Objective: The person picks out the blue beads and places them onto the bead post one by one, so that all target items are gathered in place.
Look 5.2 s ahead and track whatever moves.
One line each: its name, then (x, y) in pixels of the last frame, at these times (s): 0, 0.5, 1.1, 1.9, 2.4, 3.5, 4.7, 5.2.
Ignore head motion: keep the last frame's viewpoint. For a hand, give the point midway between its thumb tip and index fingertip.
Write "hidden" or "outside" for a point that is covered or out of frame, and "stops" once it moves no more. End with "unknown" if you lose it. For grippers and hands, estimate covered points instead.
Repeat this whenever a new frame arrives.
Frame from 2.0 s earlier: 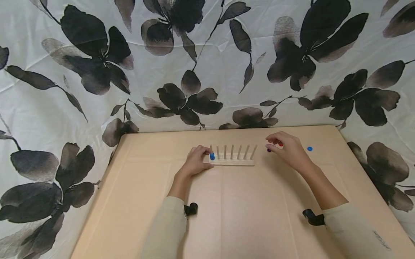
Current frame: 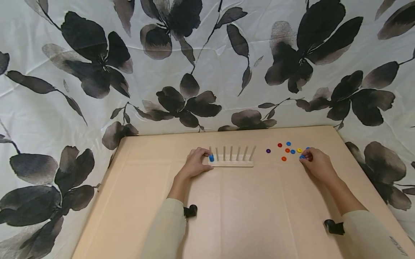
blue bead: (302, 157) (298, 155) (278, 145) (241, 139) (228, 141) (210, 152) (213, 154) (213, 154)
right hand: (302, 159) (298, 157) (277, 147) (240, 140) (226, 143) (209, 154) (221, 147) (245, 145)

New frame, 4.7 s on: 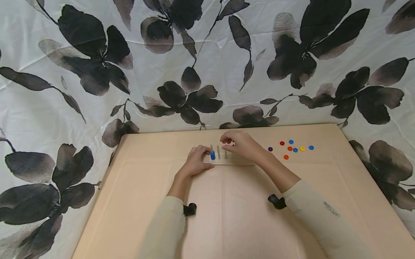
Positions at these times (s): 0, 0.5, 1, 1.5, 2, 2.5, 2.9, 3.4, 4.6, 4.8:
blue bead: (296, 150) (296, 150) (296, 150) (296, 150) (297, 144) (296, 145) (296, 147) (296, 148) (274, 135) (269, 130)
right hand: (221, 145) (245, 144) (278, 145) (292, 147) (293, 146) (293, 148) (294, 150) (294, 150) (272, 137) (266, 132)

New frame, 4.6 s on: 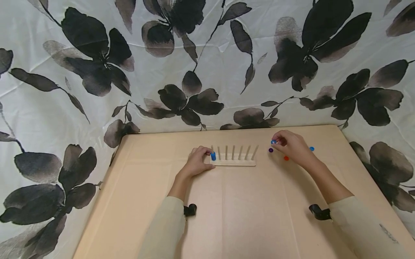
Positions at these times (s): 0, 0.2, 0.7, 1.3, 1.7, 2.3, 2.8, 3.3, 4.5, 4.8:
blue bead: (274, 142) (268, 136) (247, 135) (226, 142) (216, 144) (212, 146) (212, 146) (213, 154) stops
right hand: (273, 144) (267, 138) (246, 136) (223, 143) (213, 144) (210, 148) (211, 147) (218, 144) (276, 141) (287, 141)

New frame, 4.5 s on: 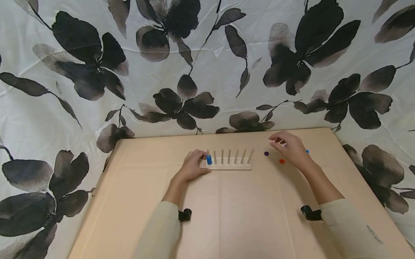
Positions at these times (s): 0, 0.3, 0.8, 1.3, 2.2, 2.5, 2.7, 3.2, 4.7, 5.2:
blue bead: hidden hidden hidden (287, 145) (289, 146) (286, 144) (282, 141) (263, 136) (217, 147) (208, 149)
right hand: (271, 142) (281, 142) (285, 143) (286, 146) (288, 146) (285, 145) (281, 143) (263, 138) (215, 149) (206, 151)

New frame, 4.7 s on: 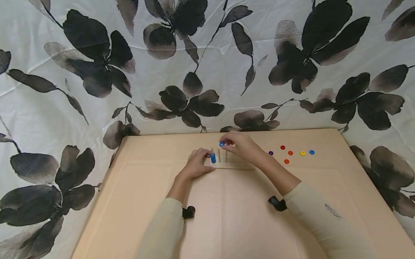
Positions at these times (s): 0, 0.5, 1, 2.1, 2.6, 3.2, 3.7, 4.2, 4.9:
blue bead: (222, 144) (213, 146) (213, 145) (214, 150) stops
right hand: (220, 146) (211, 147) (212, 146) (231, 141) (261, 133) (297, 132) (308, 138) (310, 146) (310, 145)

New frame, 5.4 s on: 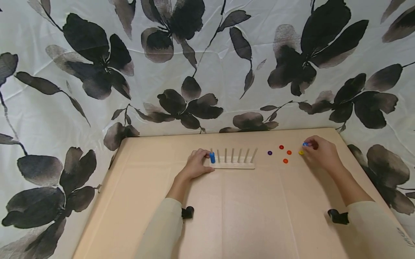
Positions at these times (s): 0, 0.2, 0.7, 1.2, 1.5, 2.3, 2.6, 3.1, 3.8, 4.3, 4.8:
blue bead: (306, 145) (299, 142) (278, 137) (258, 136) (245, 137) (213, 145) (211, 147) (212, 148) (212, 149) (212, 153) (212, 153)
right hand: (305, 146) (299, 144) (278, 139) (256, 139) (243, 140) (211, 147) (209, 149) (209, 151) (210, 152) (212, 151) (224, 147)

